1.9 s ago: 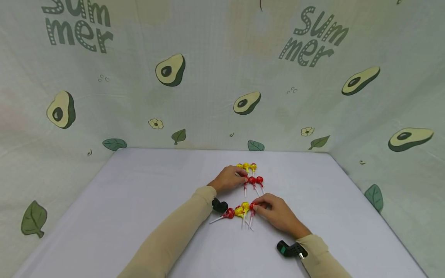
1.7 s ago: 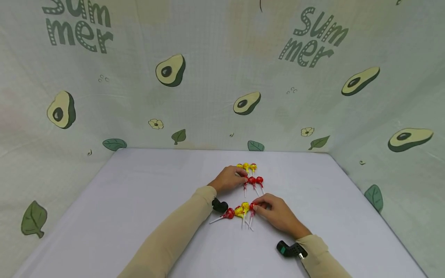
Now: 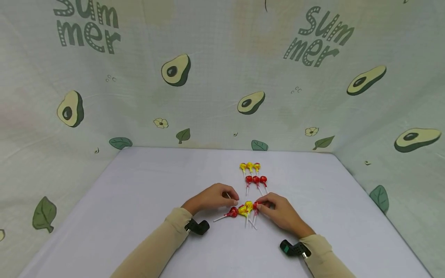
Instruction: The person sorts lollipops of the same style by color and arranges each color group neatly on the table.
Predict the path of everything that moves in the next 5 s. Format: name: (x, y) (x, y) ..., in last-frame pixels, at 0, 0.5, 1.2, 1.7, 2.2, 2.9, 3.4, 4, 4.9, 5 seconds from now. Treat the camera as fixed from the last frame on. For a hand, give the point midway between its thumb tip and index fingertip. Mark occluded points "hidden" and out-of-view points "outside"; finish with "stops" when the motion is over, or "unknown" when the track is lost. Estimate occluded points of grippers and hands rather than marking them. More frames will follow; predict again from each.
red lollipop: (256, 207) (256, 207) (256, 207) (257, 206) (259, 204) (262, 197) (269, 185) (272, 179) stops
left hand: (239, 205) (238, 212) (237, 215) stops
right hand: (259, 208) (259, 208) (259, 208) (259, 209) (261, 206) (265, 198) (272, 184) (275, 177) stops

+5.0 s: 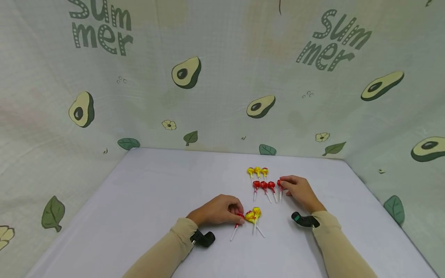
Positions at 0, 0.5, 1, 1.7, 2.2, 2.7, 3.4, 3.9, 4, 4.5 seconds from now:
right hand: (283, 182) (282, 183) (281, 184) (284, 183) (288, 183) (288, 189) (288, 196) (281, 201) (279, 202) (270, 208)

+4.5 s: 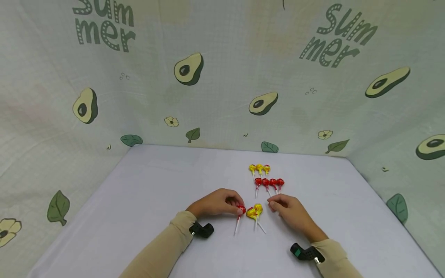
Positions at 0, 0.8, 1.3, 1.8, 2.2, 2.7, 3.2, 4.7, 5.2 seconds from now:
red lollipop: (241, 209) (241, 207) (241, 206) (241, 201) (244, 196) (246, 187) (247, 182) stops
left hand: (245, 213) (244, 209) (245, 208) (244, 202) (247, 197) (250, 189) (250, 184) stops
right hand: (271, 205) (264, 209) stops

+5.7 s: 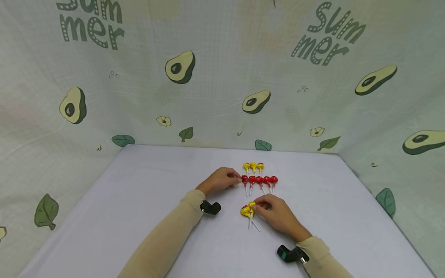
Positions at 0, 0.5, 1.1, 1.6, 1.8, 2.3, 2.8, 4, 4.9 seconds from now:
left hand: (242, 182) (242, 191) (243, 207) (243, 213) (243, 214) (245, 215) stops

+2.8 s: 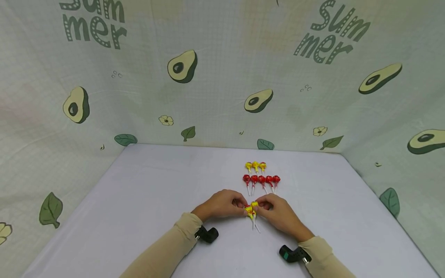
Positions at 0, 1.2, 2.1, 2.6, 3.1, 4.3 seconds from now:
yellow lollipop: (254, 205) (255, 205) (259, 203) (261, 201) (263, 199) (275, 171)
right hand: (257, 209) (257, 209) (261, 207) (263, 205) (265, 202) (277, 173)

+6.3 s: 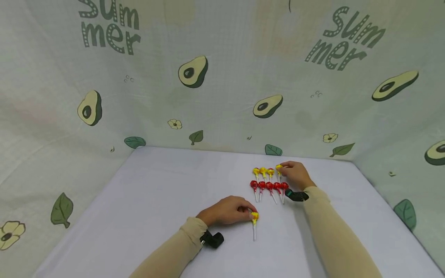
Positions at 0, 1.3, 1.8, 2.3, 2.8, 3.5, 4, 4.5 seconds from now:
right hand: (281, 169) (281, 171) (282, 170) (283, 170) (289, 171) (296, 179) (299, 185) (297, 186)

